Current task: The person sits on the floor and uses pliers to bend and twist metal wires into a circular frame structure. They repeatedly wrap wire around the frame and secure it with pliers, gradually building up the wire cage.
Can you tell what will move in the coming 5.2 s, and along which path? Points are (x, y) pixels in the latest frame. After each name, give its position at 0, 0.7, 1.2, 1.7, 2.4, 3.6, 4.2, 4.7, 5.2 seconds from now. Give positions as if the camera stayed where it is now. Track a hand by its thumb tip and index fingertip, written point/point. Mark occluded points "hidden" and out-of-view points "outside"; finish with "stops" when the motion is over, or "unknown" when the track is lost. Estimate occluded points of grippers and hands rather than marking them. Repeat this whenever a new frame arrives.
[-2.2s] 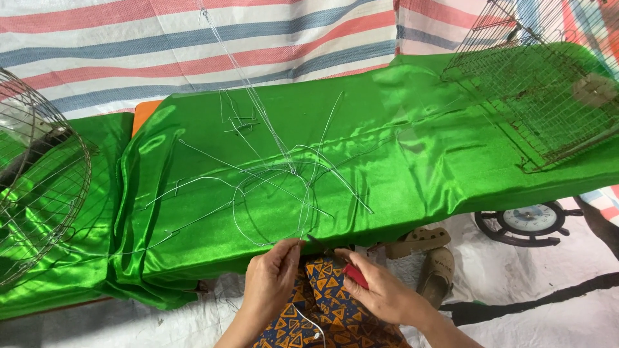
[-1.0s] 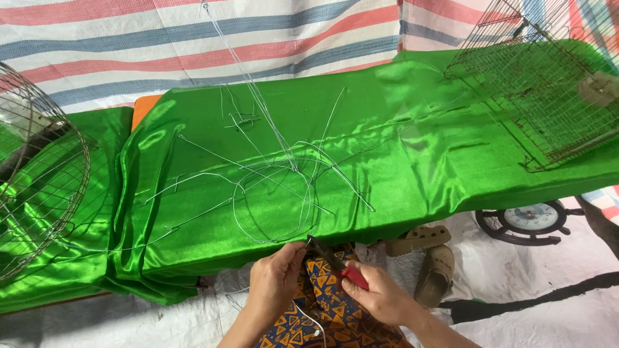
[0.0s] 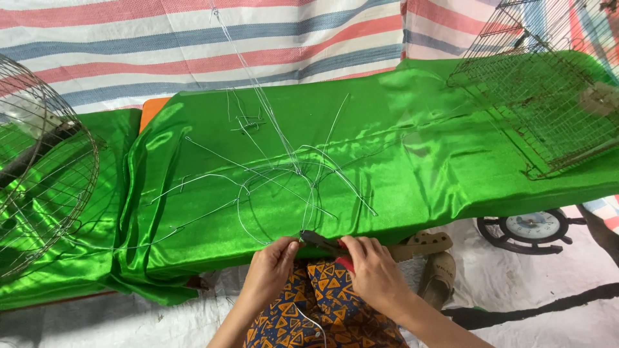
red-handled pliers: (336, 250) (345, 243) (351, 214) (384, 164) (382, 181) stops
large silver wire hoop: (298, 242) (234, 239) (168, 237) (182, 234) (196, 238) (296, 270) (305, 264) (303, 276) (307, 273)
left hand: (296, 245)/(301, 250) (225, 252)/(239, 242) (165, 250)/(178, 229) (180, 247)/(191, 231) (194, 252)/(202, 236) (314, 277)/(310, 272) (294, 275)/(291, 256) (296, 278)/(287, 259) (303, 279)/(299, 258)
right hand: (351, 264)/(344, 240) (351, 257)/(347, 245) (352, 228)/(343, 219) (375, 177)/(385, 172) (359, 206)/(357, 196) (310, 269)/(306, 267) (337, 263)/(332, 255) (334, 271)/(330, 263) (334, 266)/(330, 258)

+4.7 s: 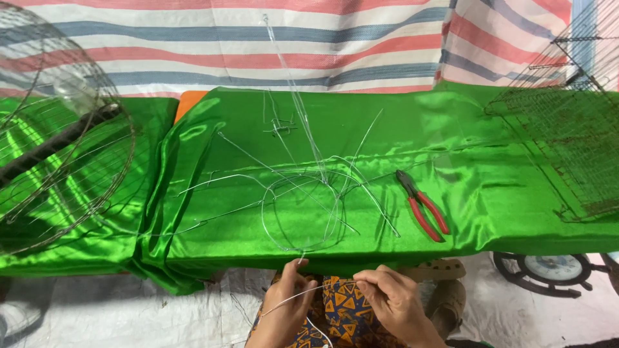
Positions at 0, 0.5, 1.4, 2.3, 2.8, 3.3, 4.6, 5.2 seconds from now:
large silver wire hoop: (324, 285) (328, 282) (332, 268) (327, 248) (331, 256) (322, 230) (326, 223) (324, 240)
left hand: (315, 285)/(308, 265) (322, 287)/(319, 265) (327, 288)/(334, 273) (311, 262)/(320, 255) (319, 272)/(324, 263) (292, 240)/(294, 233) (296, 237)/(301, 222) (302, 249)/(306, 260)
right hand: (359, 285)/(355, 276) (359, 280)/(355, 271) (344, 269)/(345, 268) (347, 242)/(347, 242) (344, 244)/(345, 250) (348, 226)/(349, 236) (359, 234)/(346, 221) (352, 240)/(337, 233)

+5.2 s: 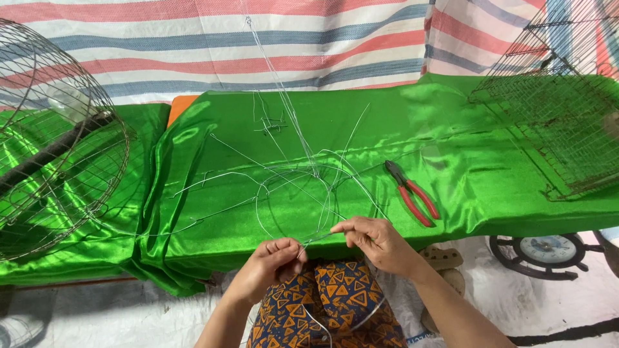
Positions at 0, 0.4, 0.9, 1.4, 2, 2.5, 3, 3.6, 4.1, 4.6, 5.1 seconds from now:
large silver wire hoop: (319, 238) (316, 243) (313, 238) (306, 255) (312, 248) (316, 243) (326, 256) (323, 266) (324, 268) (318, 246) (313, 238)
left hand: (298, 247)/(303, 258) (294, 248)/(299, 259) (302, 246)/(293, 237) (290, 250)/(289, 271) (291, 253)/(297, 258) (278, 258)/(284, 265) (312, 260)/(316, 255) (312, 273)/(311, 283) (298, 275)/(295, 290) (269, 206)/(279, 212) (252, 227)/(263, 230)
right hand: (346, 236)/(332, 230) (340, 241)/(329, 240) (333, 241)/(321, 241) (330, 258)/(321, 250) (335, 251)/(320, 242) (351, 249)/(343, 231) (337, 257)/(329, 237) (332, 257)/(341, 268) (352, 256)/(360, 266) (355, 195)/(345, 178) (358, 218)/(347, 211)

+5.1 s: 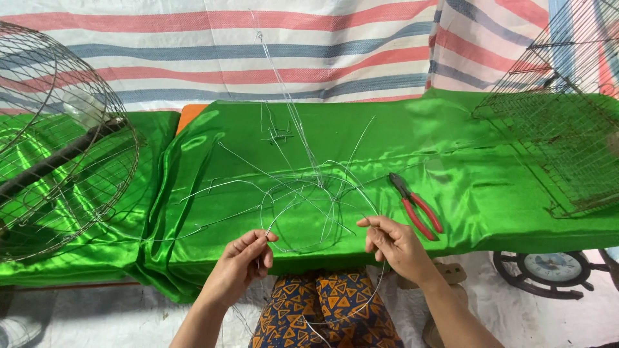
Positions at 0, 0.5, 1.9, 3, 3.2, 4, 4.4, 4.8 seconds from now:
large silver wire hoop: (324, 251) (320, 250) (321, 202) (345, 263) (333, 243) (328, 225) (327, 229) (330, 242)
left hand: (264, 238)/(275, 242) (266, 221)/(278, 227) (264, 171)/(272, 171) (297, 196)/(308, 198) (292, 201)/(303, 203) (322, 230)/(325, 236) (320, 226)/(324, 236) (324, 239)/(325, 248)
right hand: (369, 233)/(358, 225) (360, 234)/(350, 226) (367, 179)/(356, 170) (360, 188)/(348, 177) (357, 197)/(350, 176) (328, 221)/(333, 221) (327, 228)/(338, 226) (337, 242)/(345, 250)

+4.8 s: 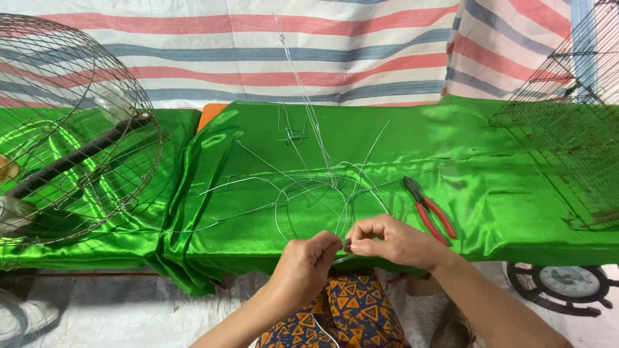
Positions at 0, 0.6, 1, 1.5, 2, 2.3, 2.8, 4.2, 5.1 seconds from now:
red-handled pliers: (427, 207) (427, 207) (427, 207) (427, 207) (427, 207) (427, 207) (427, 207) (422, 202) (393, 282)
large silver wire hoop: (343, 247) (348, 256) (343, 245) (344, 254) (340, 250) (338, 254) (336, 250) (293, 227) (257, 212)
left hand: (338, 244)/(338, 253) (341, 258)/(334, 270) (336, 250)/(340, 262) (337, 253)/(336, 271) (329, 254)/(322, 242) (333, 261)/(323, 254) (330, 256)/(317, 267) (264, 251)/(262, 254) (298, 267)/(291, 262)
right hand: (350, 247)/(359, 256) (359, 267)/(361, 262) (345, 232)/(354, 227) (345, 252)/(349, 251) (348, 249)/(338, 227) (340, 256)/(346, 264) (340, 254)/(343, 261) (416, 214)/(425, 209) (396, 317)/(363, 269)

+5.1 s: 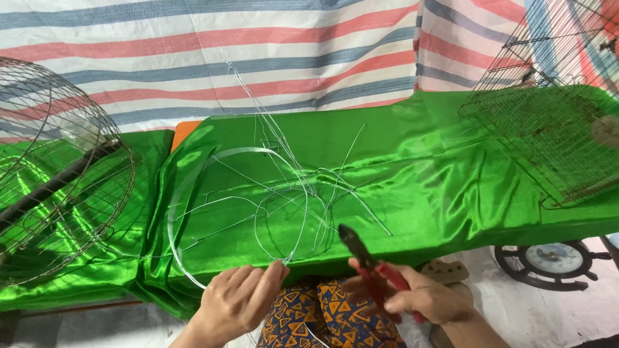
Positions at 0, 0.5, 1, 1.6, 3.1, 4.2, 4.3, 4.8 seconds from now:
red-handled pliers: (375, 273) (363, 277) (364, 269) (362, 286) (349, 294) (369, 248) (373, 251) (358, 276)
large silver wire hoop: (239, 220) (227, 196) (282, 181) (301, 218) (294, 262) (244, 216) (249, 220) (224, 162)
left hand: (286, 271)/(278, 266) (273, 260)/(282, 252) (265, 258)/(277, 259) (289, 281)/(277, 298) (292, 294)/(290, 297) (260, 224)/(263, 243) (263, 228)/(263, 246) (256, 250)/(274, 238)
right hand: (386, 307)/(351, 265) (388, 316)/(352, 290) (384, 292)/(351, 254) (391, 304)/(353, 275) (379, 313)/(344, 303) (397, 251)/(373, 232) (390, 261)/(371, 233) (370, 300)/(343, 275)

